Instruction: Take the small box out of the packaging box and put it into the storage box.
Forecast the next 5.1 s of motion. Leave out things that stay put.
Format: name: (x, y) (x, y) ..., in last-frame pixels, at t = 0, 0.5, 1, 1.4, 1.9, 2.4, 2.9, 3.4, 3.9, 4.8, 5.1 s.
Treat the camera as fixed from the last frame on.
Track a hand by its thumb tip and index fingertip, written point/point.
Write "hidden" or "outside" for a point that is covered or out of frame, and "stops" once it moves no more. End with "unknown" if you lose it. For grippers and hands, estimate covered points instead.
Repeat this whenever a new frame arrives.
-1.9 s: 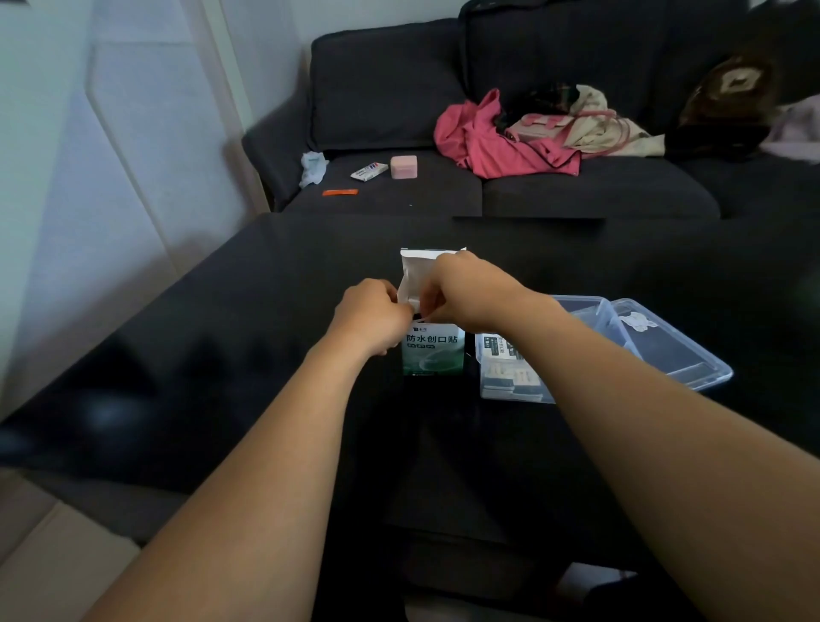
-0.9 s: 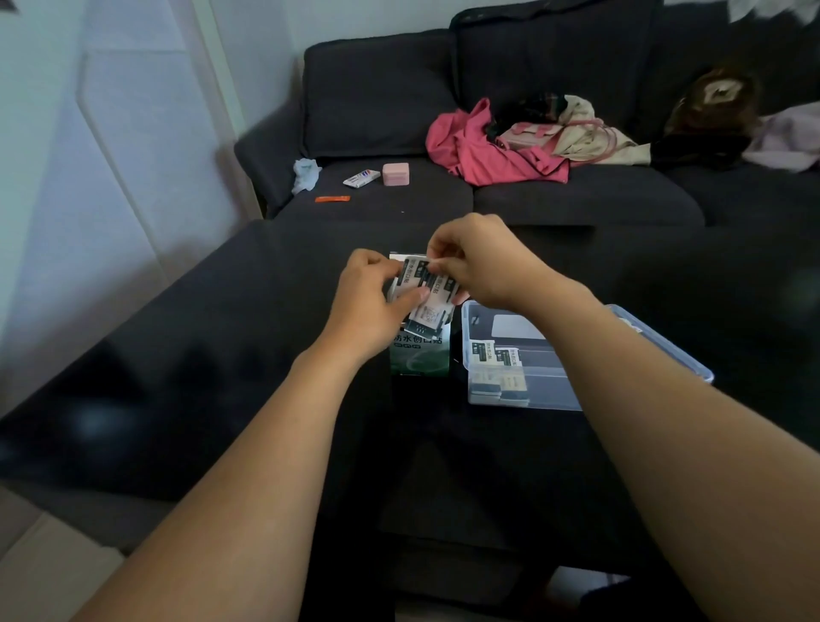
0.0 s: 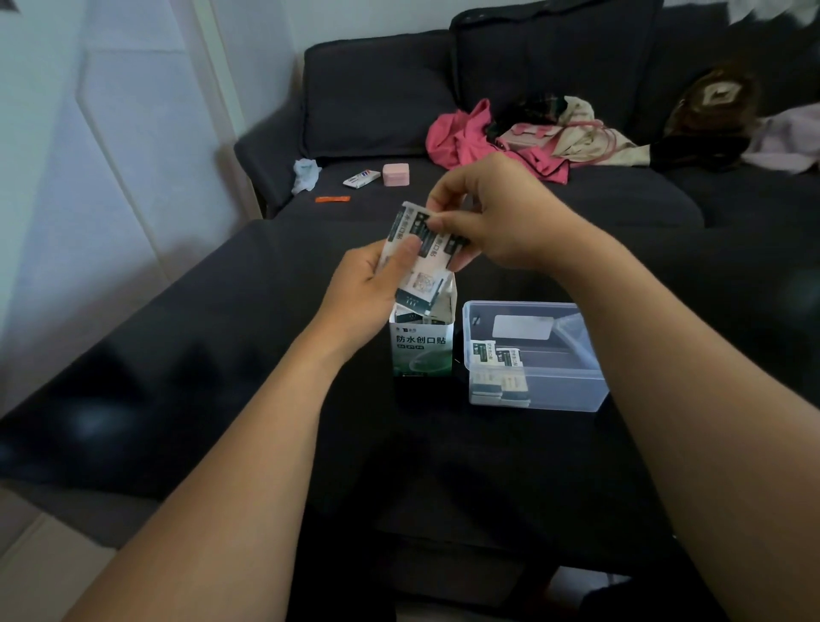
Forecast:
stack of white and green bandage packets: (422, 257) (457, 279) (462, 281) (446, 275) (457, 277) (466, 279) (525, 316) (520, 360) (511, 367) (514, 372) (512, 376)
left hand: (416, 241)/(430, 265) (440, 263)/(461, 271) (439, 268)/(469, 285) (476, 295)/(468, 290) (452, 302)/(458, 302) (488, 302)/(457, 270) (509, 322)/(500, 321) (500, 347)/(479, 376) stops
right hand: (434, 224)/(435, 222) (472, 246)/(466, 245) (479, 240)/(473, 240) (432, 224)/(431, 221) (425, 250)/(420, 260) (451, 303)/(446, 301) (513, 319)/(519, 318) (510, 367)/(515, 365) (509, 368)/(518, 369) (499, 353)/(523, 353) (496, 357)/(523, 349)

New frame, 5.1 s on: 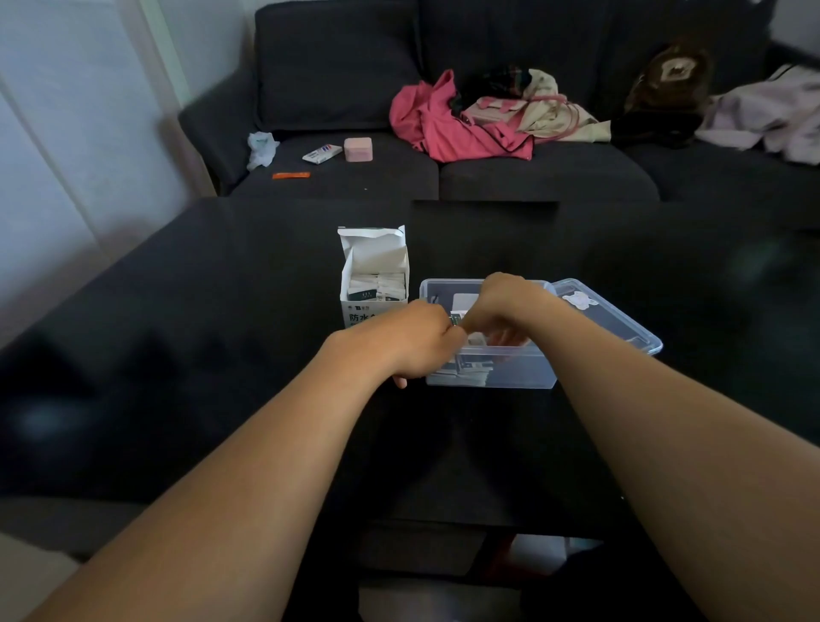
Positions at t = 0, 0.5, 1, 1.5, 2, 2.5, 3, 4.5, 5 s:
stack of white and green bandage packets: (471, 351) (469, 355) (470, 353) (459, 350) (457, 346) (456, 350) (459, 352) (455, 342) (452, 339)
left hand: (455, 326)/(438, 355) (437, 288)/(424, 324) (436, 289)/(437, 321) (430, 274)/(437, 306) (427, 273)/(435, 301) (429, 275)/(432, 307) (429, 276)/(432, 306) (439, 286)/(439, 316) (437, 282)/(434, 317)
right hand: (455, 333)/(482, 324) (443, 338)/(477, 323) (449, 331)/(478, 322) (426, 324)/(455, 319) (448, 310)/(464, 317) (447, 330)/(455, 329) (443, 330)/(452, 329) (458, 333)/(463, 318) (460, 338)/(446, 311)

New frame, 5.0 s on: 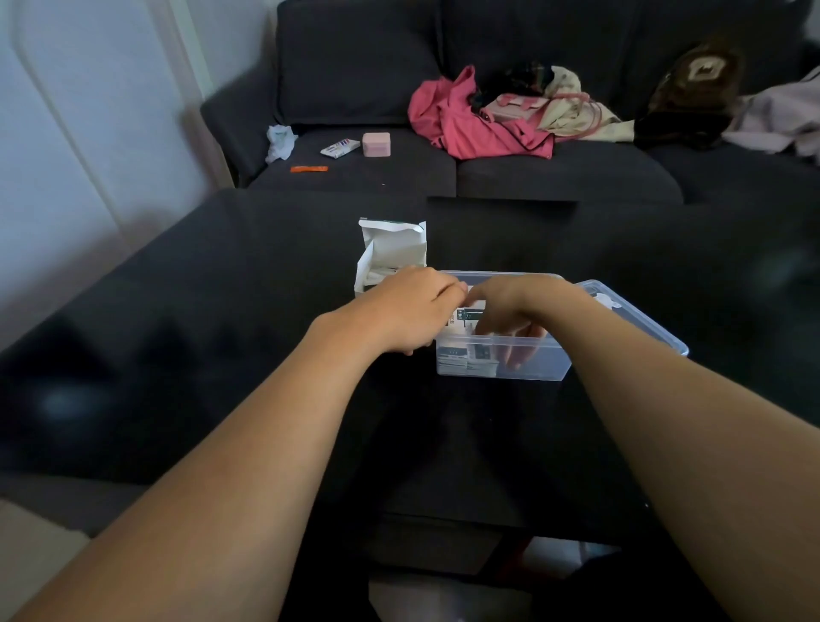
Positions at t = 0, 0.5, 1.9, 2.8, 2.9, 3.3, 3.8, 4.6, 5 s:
stack of white and green bandage packets: hidden hidden hidden hidden (379, 289) (386, 268) (398, 221) (471, 258) (484, 242)
left hand: (462, 279)/(457, 315) (461, 278)/(459, 310) (367, 282)/(371, 304) (343, 269)/(345, 298) (341, 266)/(344, 297) (365, 202)/(342, 225) (391, 212)/(398, 227) (464, 261)/(503, 264) (503, 256)/(509, 259)
right hand: (481, 336)/(466, 309) (472, 338)/(453, 314) (398, 298)/(394, 288) (392, 284)/(381, 287) (389, 275)/(380, 273) (390, 235)/(388, 231) (421, 199)/(422, 195) (480, 223)/(475, 216) (479, 187)/(471, 208)

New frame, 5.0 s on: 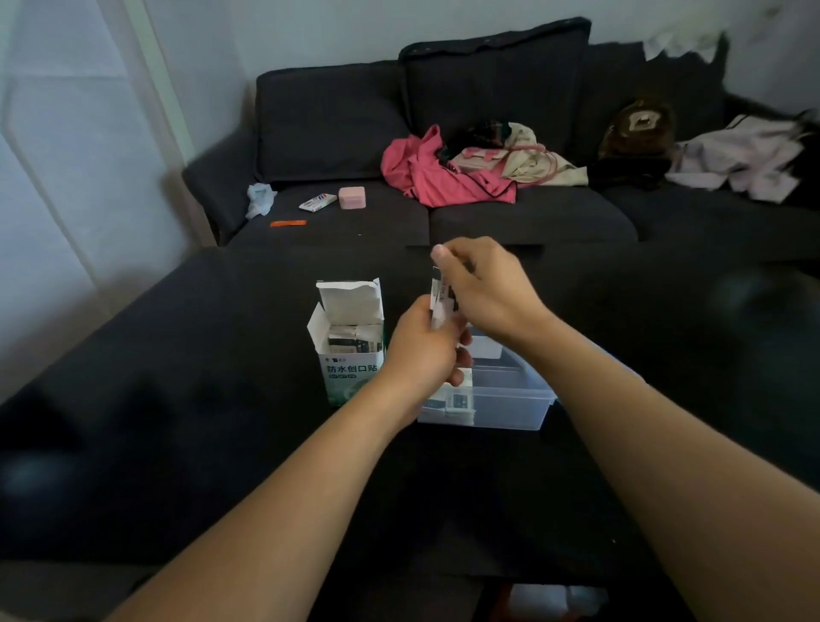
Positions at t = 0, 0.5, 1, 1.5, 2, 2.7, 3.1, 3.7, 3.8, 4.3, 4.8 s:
stack of white and green bandage packets: (442, 298) (455, 315) (457, 345) (461, 326) (474, 330) (494, 382) (489, 389) (489, 393) stops
left hand: (460, 309)/(467, 311) (470, 335)/(462, 320) (441, 317)/(469, 322) (434, 301)/(461, 322) (444, 285)/(462, 318) (464, 414)/(440, 373) (459, 414)/(441, 374) (462, 409)/(447, 366) (462, 409)/(447, 365) (335, 280)/(334, 281) (327, 337)/(332, 337)
right hand: (433, 250)/(429, 267) (441, 295)/(431, 291) (436, 277)/(432, 304) (458, 324)/(448, 313) (479, 327)/(468, 314) (493, 381)/(481, 375) (491, 384)/(482, 368) (491, 385)/(482, 369) (492, 385)/(480, 366) (478, 341)/(482, 340) (371, 330)/(348, 327)

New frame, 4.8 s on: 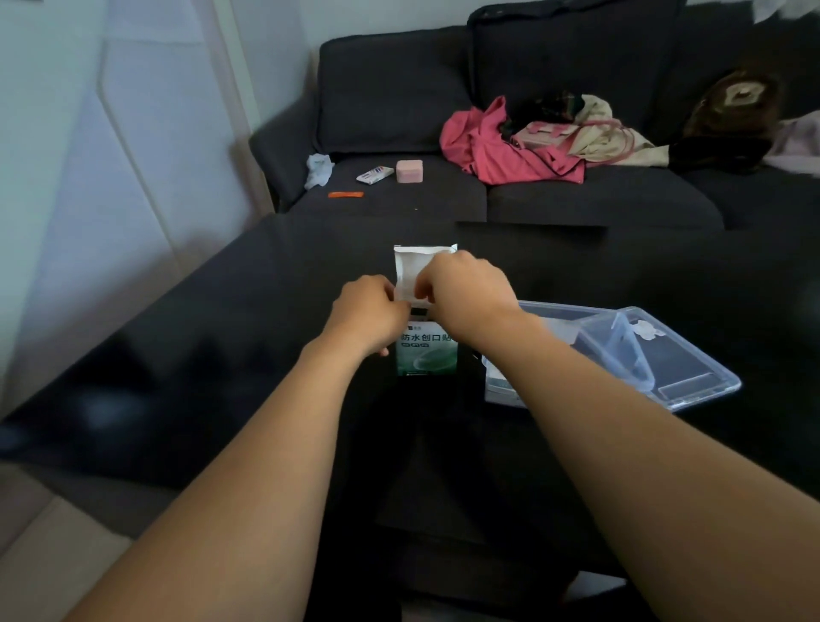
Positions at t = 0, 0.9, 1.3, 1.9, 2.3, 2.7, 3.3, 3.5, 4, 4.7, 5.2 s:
stack of white and green bandage packets: hidden hidden hidden (435, 286) (449, 260) (475, 271) (489, 271) (502, 286) (543, 274) (594, 315) (570, 353)
left hand: (398, 304)/(403, 305) (398, 304)/(402, 299) (403, 303)/(398, 302) (427, 261)/(393, 281) (435, 248)/(432, 262) (458, 264)/(477, 264) (512, 293)/(509, 287) (518, 303)/(524, 296) (568, 282)/(550, 284) (558, 324)/(540, 302) (556, 344)/(550, 343)
right hand: (444, 301)/(420, 296) (432, 307)/(418, 305) (429, 308)/(417, 308) (433, 257)/(427, 246) (456, 231)/(455, 223) (497, 234)/(493, 212) (468, 218)/(470, 244) (473, 240)/(479, 266) (530, 263)/(532, 264) (589, 318)/(581, 307) (563, 361)/(560, 349)

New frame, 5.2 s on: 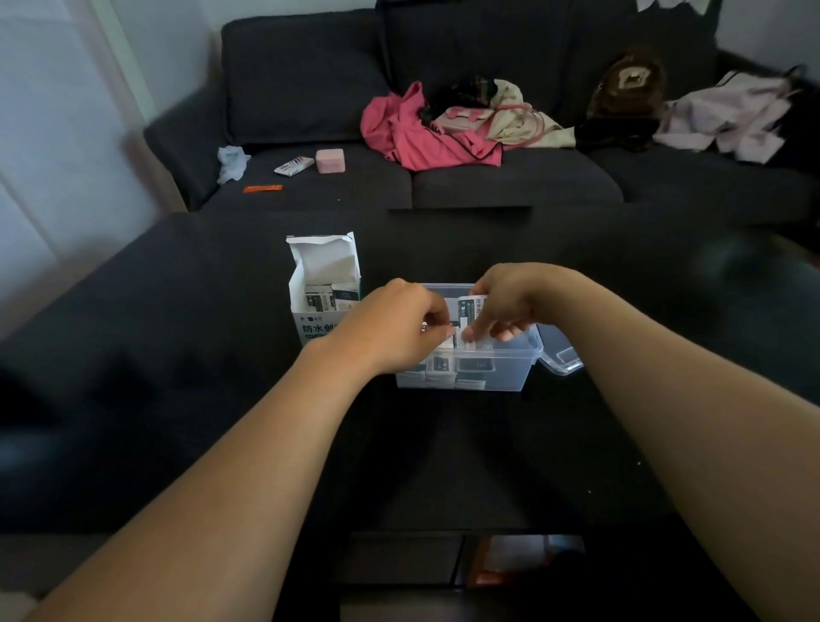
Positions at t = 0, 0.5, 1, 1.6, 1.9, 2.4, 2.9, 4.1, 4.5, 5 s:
stack of white and green bandage packets: (474, 330) (469, 342) (477, 354) (477, 356) (477, 357) (478, 349) (501, 347) (504, 352) (504, 358) (504, 358)
left hand: (454, 323)/(452, 323) (450, 327)/(442, 329) (450, 328)/(444, 329) (450, 327)/(444, 328) (450, 327)/(444, 330) (450, 325)/(443, 327) (450, 329)/(435, 331) (449, 329)/(441, 330) (450, 328)/(443, 328) (411, 258)/(410, 257)
right hand: (466, 338)/(466, 327) (460, 346)/(466, 340) (453, 343)/(477, 336) (453, 342)/(468, 329) (454, 339)/(471, 320) (460, 332)/(477, 319) (474, 331)/(483, 308) (487, 312)/(499, 318) (503, 316)/(510, 323) (446, 272)/(433, 276)

